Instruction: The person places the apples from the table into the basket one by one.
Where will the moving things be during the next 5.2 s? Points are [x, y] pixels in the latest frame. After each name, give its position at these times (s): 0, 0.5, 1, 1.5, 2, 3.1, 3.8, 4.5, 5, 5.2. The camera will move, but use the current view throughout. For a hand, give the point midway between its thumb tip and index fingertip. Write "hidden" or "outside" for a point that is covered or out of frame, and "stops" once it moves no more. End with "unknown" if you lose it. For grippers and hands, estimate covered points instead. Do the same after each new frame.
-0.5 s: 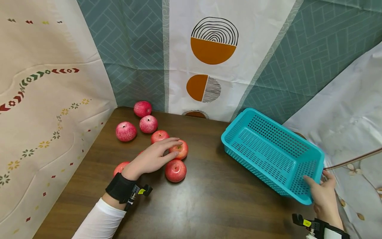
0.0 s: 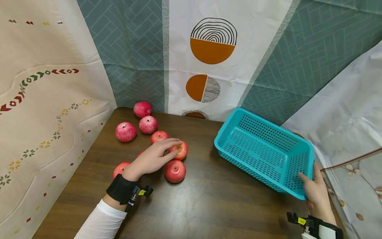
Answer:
teal plastic basket: [264, 153] [247, 146] [234, 139] [231, 137] stops
red apple: [175, 171] [175, 171] [175, 171] [175, 171] [175, 171] [176, 174] [175, 175] [197, 164] [227, 139] [232, 131]
left hand: [178, 149] [174, 150] [171, 152] [174, 163] [179, 171] [180, 178] [180, 179] [203, 170] [230, 146] [234, 138]
right hand: [308, 166] [291, 154] [276, 141] [273, 136] stops

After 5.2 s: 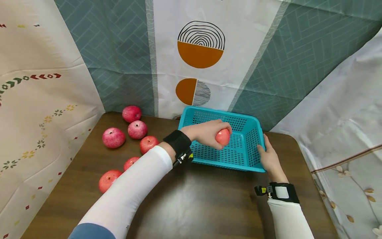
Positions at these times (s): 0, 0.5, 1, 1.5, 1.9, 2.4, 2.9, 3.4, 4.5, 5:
red apple: [221, 136] [230, 130] [236, 136] stops
left hand: [224, 142] [233, 134] [238, 136] [240, 136] [242, 138] [244, 135] [243, 134] [242, 132] [216, 120] [180, 131]

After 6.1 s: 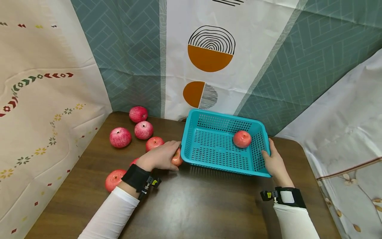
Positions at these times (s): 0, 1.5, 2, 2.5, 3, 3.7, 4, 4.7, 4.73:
red-yellow apple: [174, 157] [174, 157] [170, 157] [166, 156] [169, 153] [212, 150] [222, 151] [243, 154] [243, 154]
left hand: [179, 157] [177, 158] [173, 159] [168, 158] [172, 156] [216, 154] [226, 155] [248, 159] [248, 159]

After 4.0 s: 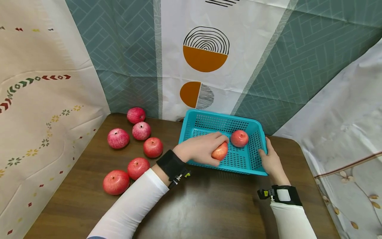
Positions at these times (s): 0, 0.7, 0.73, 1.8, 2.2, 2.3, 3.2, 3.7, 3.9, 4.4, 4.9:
red-yellow apple: [218, 150] [239, 153] [239, 153] [248, 159] [249, 161] [249, 161] stops
left hand: [222, 154] [244, 158] [244, 158] [253, 162] [254, 160] [254, 160] [252, 159] [252, 155] [247, 151] [216, 143] [179, 140]

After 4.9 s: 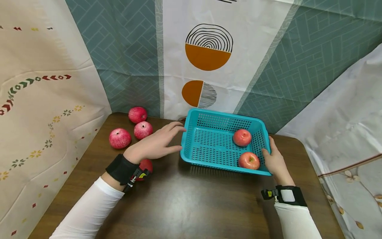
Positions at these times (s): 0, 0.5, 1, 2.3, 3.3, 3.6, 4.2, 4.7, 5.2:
left hand: [182, 140] [165, 143] [159, 146] [159, 150] [160, 152] [160, 152] [159, 152] [158, 151] [164, 144]

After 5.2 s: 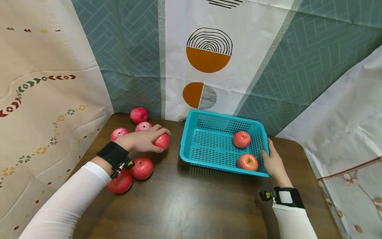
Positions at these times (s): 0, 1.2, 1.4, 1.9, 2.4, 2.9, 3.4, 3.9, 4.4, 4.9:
red apple: [161, 141] [198, 141] [205, 143] [220, 143] [227, 147] [230, 148] [235, 150] stops
left hand: [164, 144] [202, 145] [208, 146] [222, 147] [231, 149] [234, 149] [238, 152] stops

